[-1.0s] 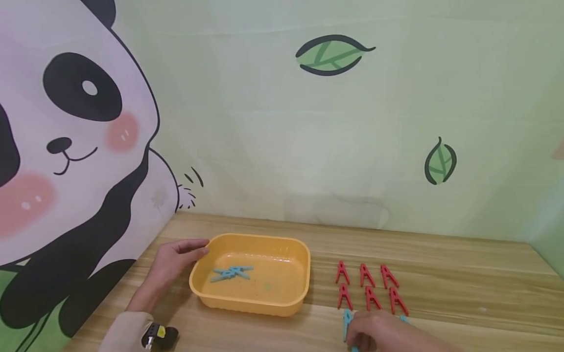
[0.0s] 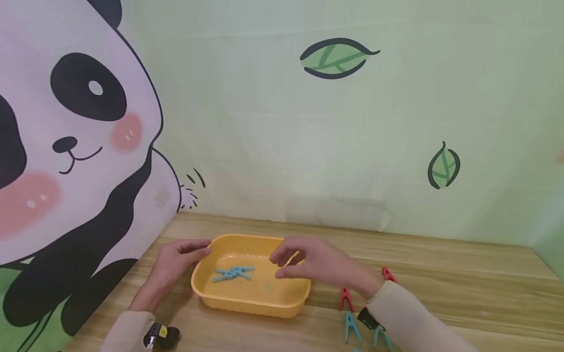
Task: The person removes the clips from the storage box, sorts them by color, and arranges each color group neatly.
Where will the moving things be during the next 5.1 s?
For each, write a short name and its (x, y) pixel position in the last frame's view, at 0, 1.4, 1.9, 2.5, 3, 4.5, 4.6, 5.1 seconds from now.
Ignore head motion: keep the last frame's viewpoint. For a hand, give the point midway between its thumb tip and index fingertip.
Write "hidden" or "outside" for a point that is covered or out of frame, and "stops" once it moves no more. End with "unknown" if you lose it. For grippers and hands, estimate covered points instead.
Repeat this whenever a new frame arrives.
blue plastic clip: (241, 272) (243, 271) (257, 262) (307, 281) (346, 314) outside stops
right hand: (271, 262) (246, 265) (260, 258) (306, 278) (341, 307) (378, 348) (378, 347) (377, 342)

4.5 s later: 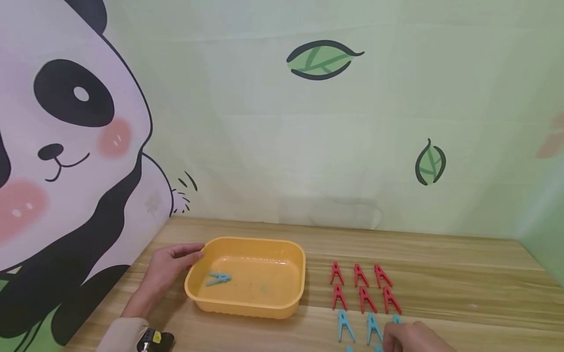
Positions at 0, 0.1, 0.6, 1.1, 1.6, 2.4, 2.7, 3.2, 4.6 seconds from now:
blue plastic clip: (219, 279) (219, 279) (219, 279) (219, 279) (219, 279) (219, 279) (219, 279) (218, 279) (279, 261)
right hand: (372, 343) (371, 342) (370, 338) (344, 288) (291, 262) (234, 266) (225, 269) (221, 274) (282, 257)

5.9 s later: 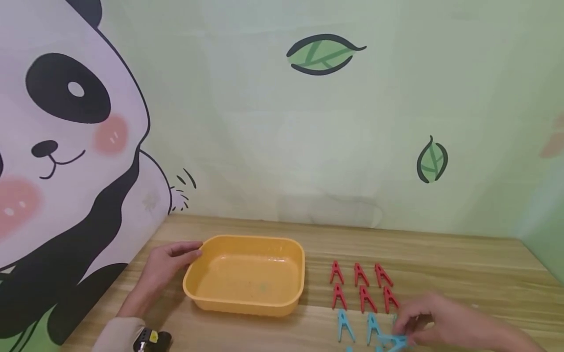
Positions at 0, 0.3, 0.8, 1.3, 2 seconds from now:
blue plastic clip: (393, 342) (413, 351) hidden hidden hidden
right hand: (387, 324) (395, 342) (400, 337) (402, 344) unknown

